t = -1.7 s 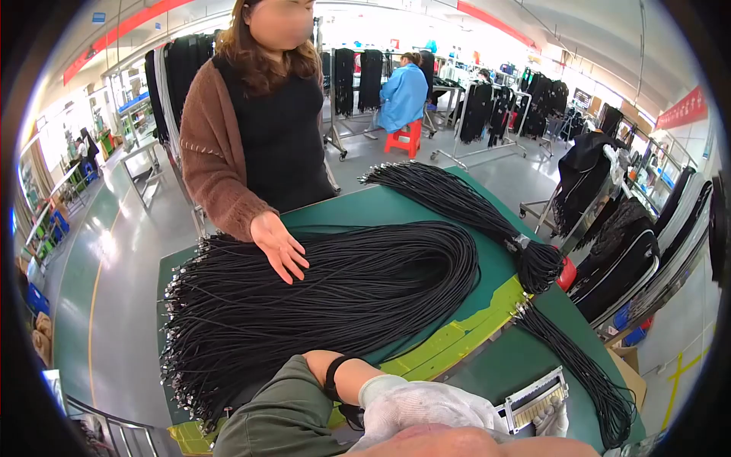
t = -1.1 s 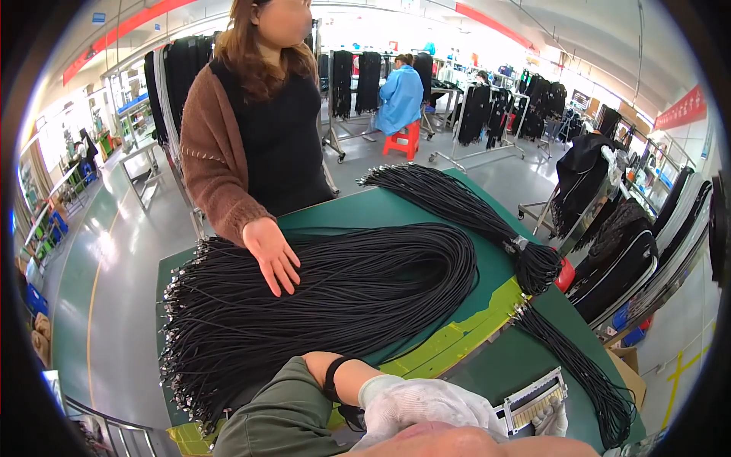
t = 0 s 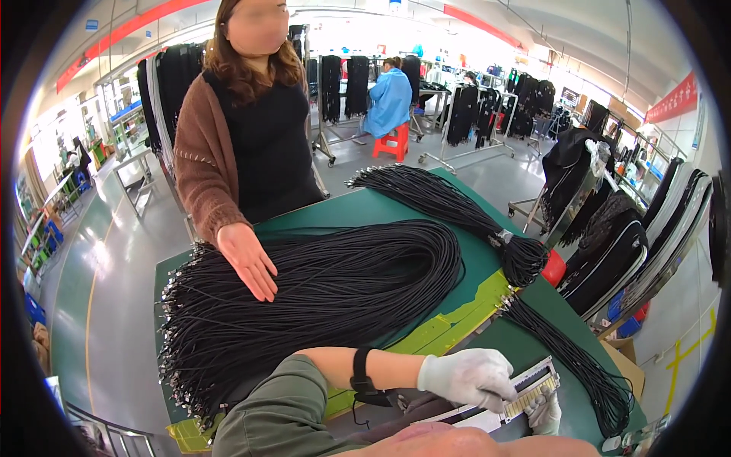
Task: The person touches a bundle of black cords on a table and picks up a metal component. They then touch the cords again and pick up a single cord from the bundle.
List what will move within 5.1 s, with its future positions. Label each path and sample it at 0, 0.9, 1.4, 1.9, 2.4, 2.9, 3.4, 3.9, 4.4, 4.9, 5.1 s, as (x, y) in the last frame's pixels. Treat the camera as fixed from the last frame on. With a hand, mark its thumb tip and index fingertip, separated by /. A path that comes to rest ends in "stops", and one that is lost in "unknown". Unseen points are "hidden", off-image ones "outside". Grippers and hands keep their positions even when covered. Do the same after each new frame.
long metal fixture with gold comb section: (500, 412) (498, 407) (495, 405) (489, 396) (528, 380) (547, 373) (534, 393) (510, 416) (501, 427) (496, 420) (497, 419)
left hand: (487, 417)/(508, 398) (481, 393)/(495, 370) (480, 390)/(493, 369) (274, 231)/(283, 221) (343, 371)/(360, 371) (331, 361)/(350, 359) (322, 362)/(344, 360) (319, 366)/(341, 364) (317, 364)/(338, 362) stops
right hand: (558, 392)/(545, 388) (558, 391)/(544, 388) (555, 389)/(543, 385) (538, 396)/(527, 391) (550, 391)/(540, 389) (558, 392)/(548, 392) (562, 395)/(550, 398) (567, 411)/(553, 409) (561, 406)/(549, 403) (558, 398)/(547, 393) (559, 398)/(546, 395)

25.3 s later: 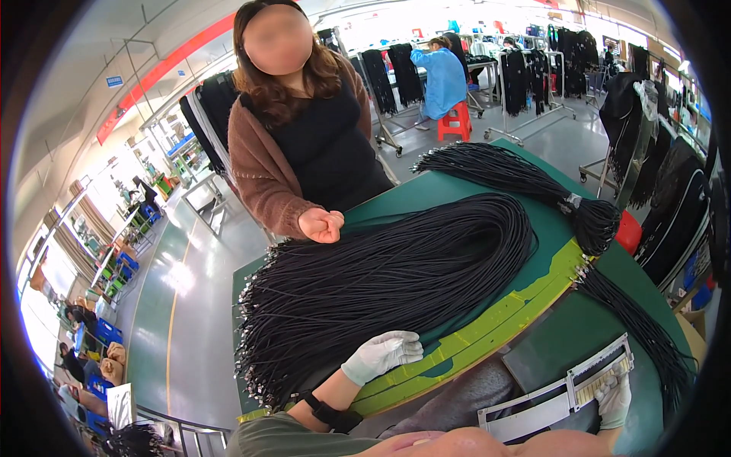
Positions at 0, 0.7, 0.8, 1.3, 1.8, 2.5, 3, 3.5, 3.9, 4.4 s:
right hand: (627, 372)/(616, 365) (627, 372)/(617, 367) (627, 371)/(617, 365) (628, 369)/(616, 363) (625, 368)/(615, 366) (626, 368)/(615, 367) (624, 370)/(614, 370) (623, 370)/(615, 370) (616, 379)/(607, 378) (624, 370)/(615, 369)

